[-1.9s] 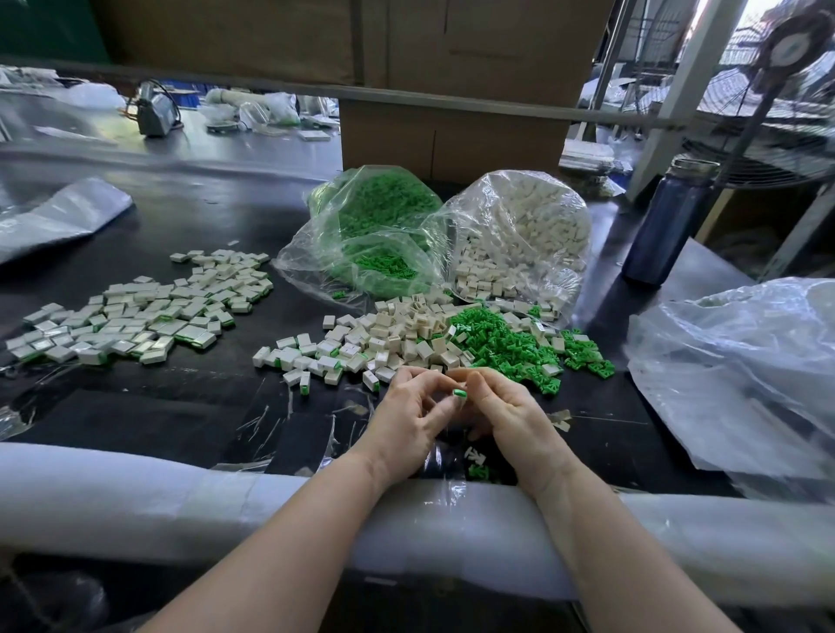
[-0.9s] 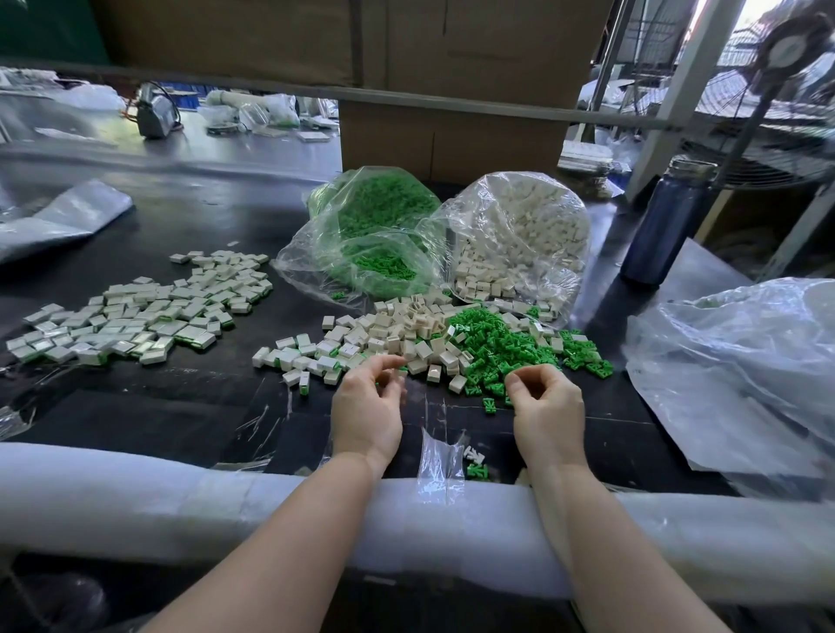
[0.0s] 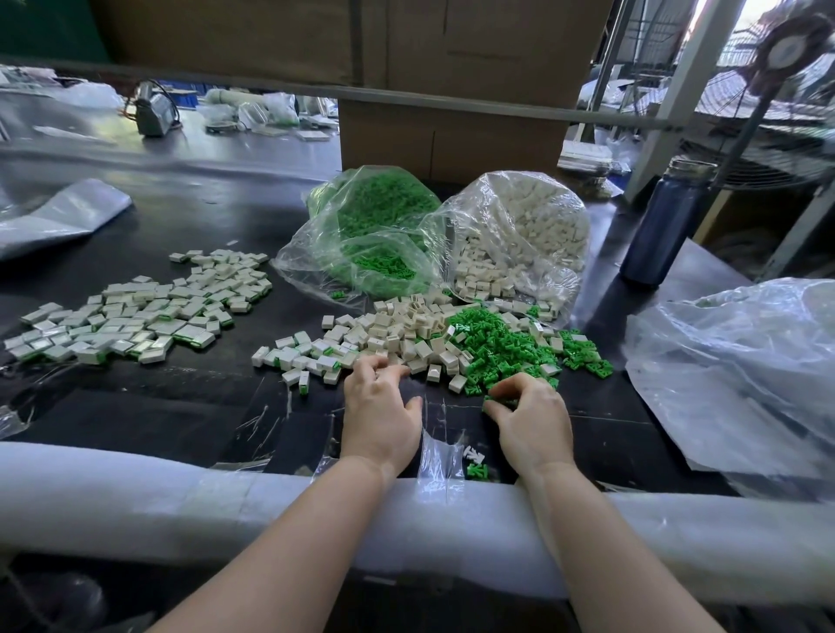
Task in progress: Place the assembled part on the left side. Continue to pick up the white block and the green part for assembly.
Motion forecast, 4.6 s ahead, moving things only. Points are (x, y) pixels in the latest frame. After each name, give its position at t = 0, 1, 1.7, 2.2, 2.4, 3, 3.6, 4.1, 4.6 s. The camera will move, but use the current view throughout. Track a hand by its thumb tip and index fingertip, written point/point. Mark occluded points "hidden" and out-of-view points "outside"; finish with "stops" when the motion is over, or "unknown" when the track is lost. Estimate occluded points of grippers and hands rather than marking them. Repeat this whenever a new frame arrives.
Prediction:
small green plastic part: (488, 402) (460, 392) (464, 390) (458, 395) (457, 398) (458, 403) (458, 401) stops
left hand: (415, 387)/(403, 357) (442, 390)/(441, 379) (444, 396)/(455, 388) (450, 402)/(454, 394) (449, 399)/(452, 395) (450, 407)/(462, 405) (458, 405)/(463, 395) (451, 393)/(455, 401) (451, 396)/(457, 402)
right hand: (484, 397)/(489, 393) (458, 390)/(464, 388) (465, 387)/(467, 385) (459, 394)/(461, 390) (458, 397)/(457, 397) (455, 415)/(461, 404) (459, 407)/(463, 399) (457, 393)/(458, 400) (455, 394)/(458, 404)

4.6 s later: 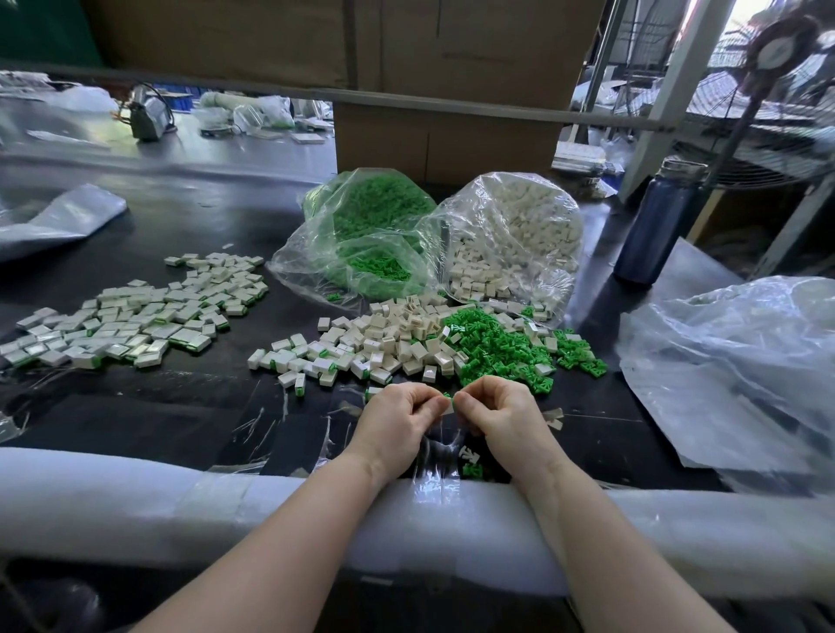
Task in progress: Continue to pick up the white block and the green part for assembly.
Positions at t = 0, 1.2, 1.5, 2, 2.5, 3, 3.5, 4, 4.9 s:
left hand: (446, 397)/(452, 402) (449, 398)/(449, 404) (460, 411)/(454, 395) (444, 388)/(450, 402) (446, 395)/(452, 397) (445, 403)/(448, 395) stops

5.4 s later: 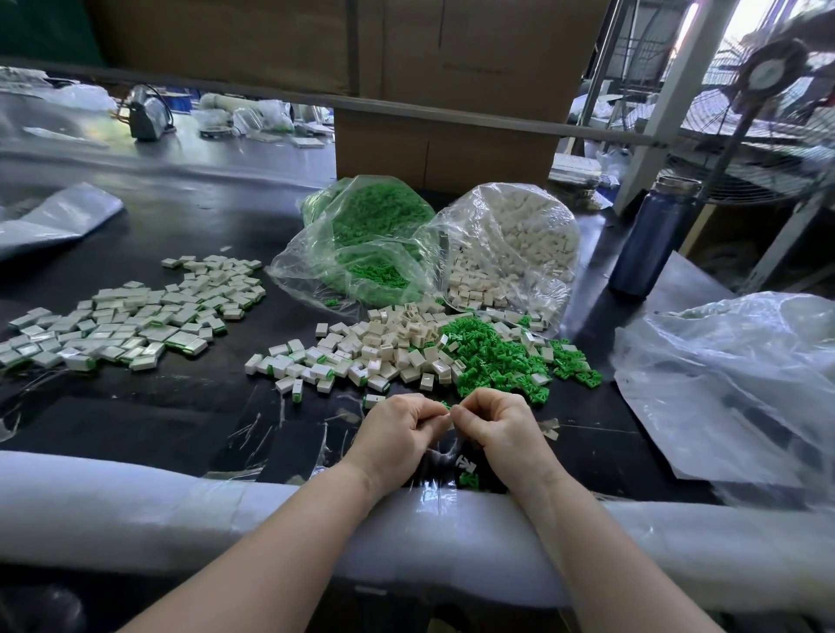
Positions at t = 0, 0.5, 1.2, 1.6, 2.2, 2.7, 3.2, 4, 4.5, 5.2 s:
small white block: (447, 414) (445, 403) (446, 398) (445, 389) (449, 394) (449, 398) hidden hidden (454, 399) (396, 369)
small green plastic part: (446, 406) hidden hidden hidden (451, 395) hidden hidden hidden (456, 398) (401, 368)
left hand: (452, 413)/(456, 413) (451, 411)/(452, 396) (441, 391)/(447, 383) (448, 390)/(449, 382) (448, 398)/(454, 391) (460, 400)/(465, 392) (458, 411)/(466, 402) (459, 416)/(465, 410) (462, 401)/(464, 395) (401, 370)/(406, 358)
right hand: (446, 409)/(449, 425) (448, 389)/(453, 397) (449, 390)/(449, 395) (448, 379)/(449, 385) (451, 383)/(445, 385) (447, 383)/(434, 401) (445, 394)/(434, 402) (442, 394)/(431, 408) (451, 377)/(434, 398) (465, 383)/(468, 394)

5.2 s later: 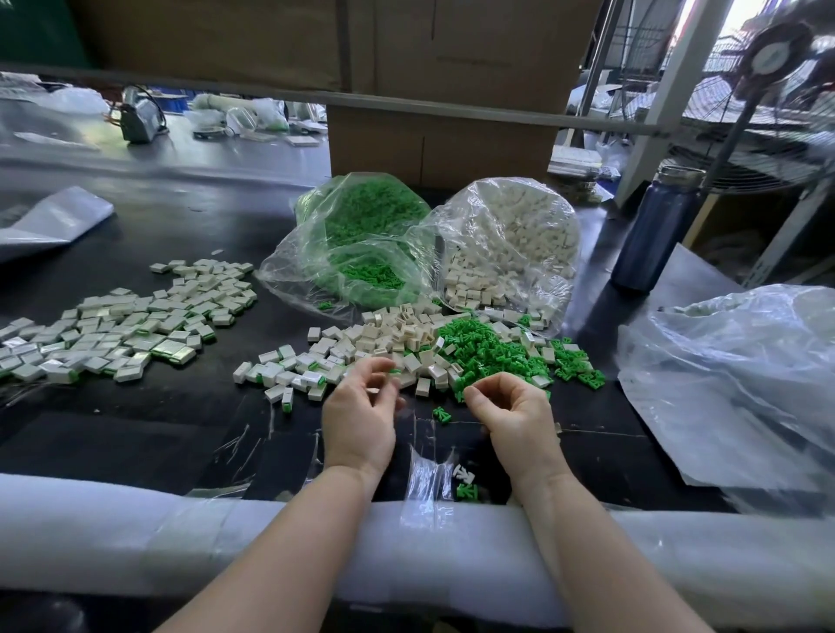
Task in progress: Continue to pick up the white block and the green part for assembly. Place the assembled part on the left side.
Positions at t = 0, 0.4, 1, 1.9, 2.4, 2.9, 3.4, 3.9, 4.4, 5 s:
small green plastic part: (441, 415) (441, 415) (439, 413) (443, 412) (449, 399) (453, 401) (455, 398) (449, 398) stops
left hand: (395, 376)/(399, 363) (375, 381)/(345, 346) (423, 398)/(418, 358) (422, 406)/(433, 395) (434, 404)/(444, 397) (429, 399)/(442, 393) (441, 405)/(437, 391) (447, 409)/(442, 393) (440, 409)/(449, 404) (443, 411)/(453, 411)
right hand: (462, 389)/(465, 400) (469, 389)/(471, 400) (440, 409)/(442, 395) (446, 404)/(446, 403) (452, 400)/(448, 394) (454, 402)/(453, 400) (457, 397)/(455, 391) (452, 397)/(449, 393) (448, 410)/(443, 401) (445, 416)/(447, 409)

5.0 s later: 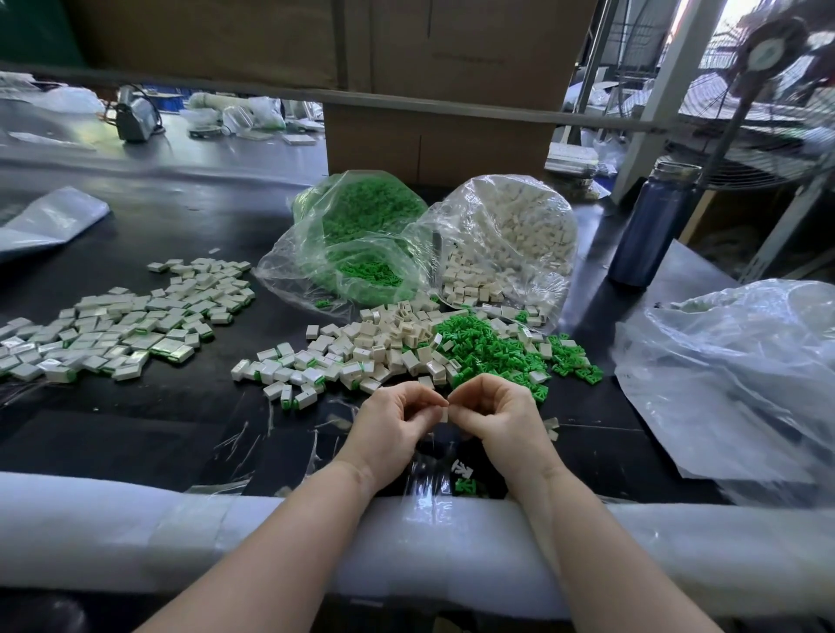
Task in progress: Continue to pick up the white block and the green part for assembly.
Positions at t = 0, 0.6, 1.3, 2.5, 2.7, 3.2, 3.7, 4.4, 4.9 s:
left hand: (441, 406)/(451, 406) (439, 398)/(444, 395) (441, 407)/(443, 405) (448, 414)/(450, 412) (447, 414)/(449, 413) (451, 415)/(460, 405) (456, 413)/(460, 404) (451, 421)/(461, 412) (450, 421)/(459, 416)
right hand: (443, 411)/(445, 404) (444, 395)/(446, 403) (443, 402)/(447, 416) (436, 403)/(444, 408) (437, 402)/(444, 410) (435, 396)/(420, 410) (438, 395)/(422, 408) (440, 401)/(426, 413) (439, 404)/(424, 414)

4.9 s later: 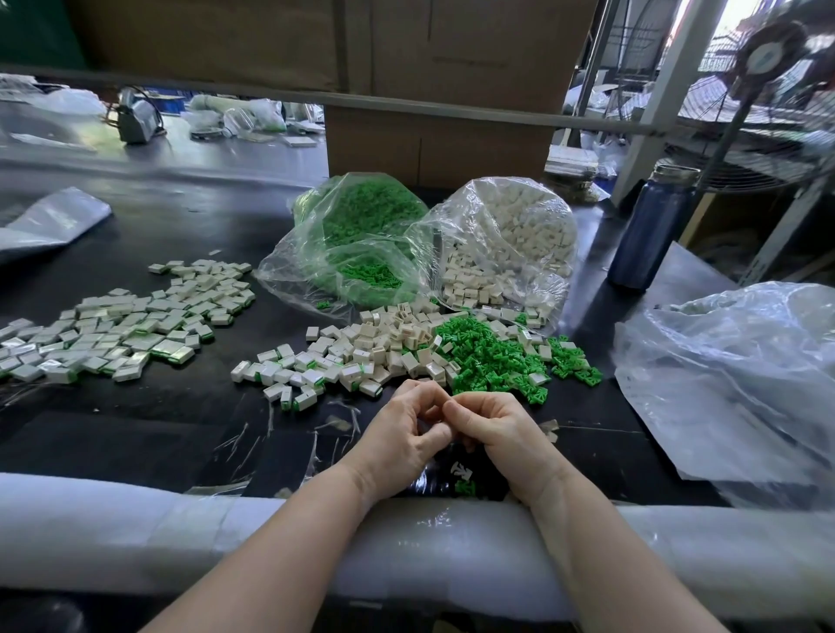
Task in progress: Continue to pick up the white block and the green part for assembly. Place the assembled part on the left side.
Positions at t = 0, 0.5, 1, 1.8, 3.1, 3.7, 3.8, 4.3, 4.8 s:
small white block: hidden hidden hidden hidden (425, 387) (427, 399) (428, 401) (430, 412) (430, 417)
small green plastic part: hidden hidden hidden hidden (496, 409) (487, 403) (480, 401) (461, 409) (445, 409)
left hand: (449, 423)/(458, 418) (450, 425)/(458, 417) (449, 423)/(456, 417) (453, 409)/(452, 405) (372, 395)/(361, 378) (441, 410)/(439, 361) (441, 407)/(439, 363) (433, 401)/(444, 376) (435, 409)/(440, 391)
right hand: (438, 405)/(423, 416) (440, 408)/(427, 417) (441, 406)/(426, 416) (451, 385)/(440, 390) (508, 396)/(494, 386) (501, 408)/(488, 375) (497, 408)/(478, 379) (468, 410)/(457, 394) (436, 413)/(443, 404)

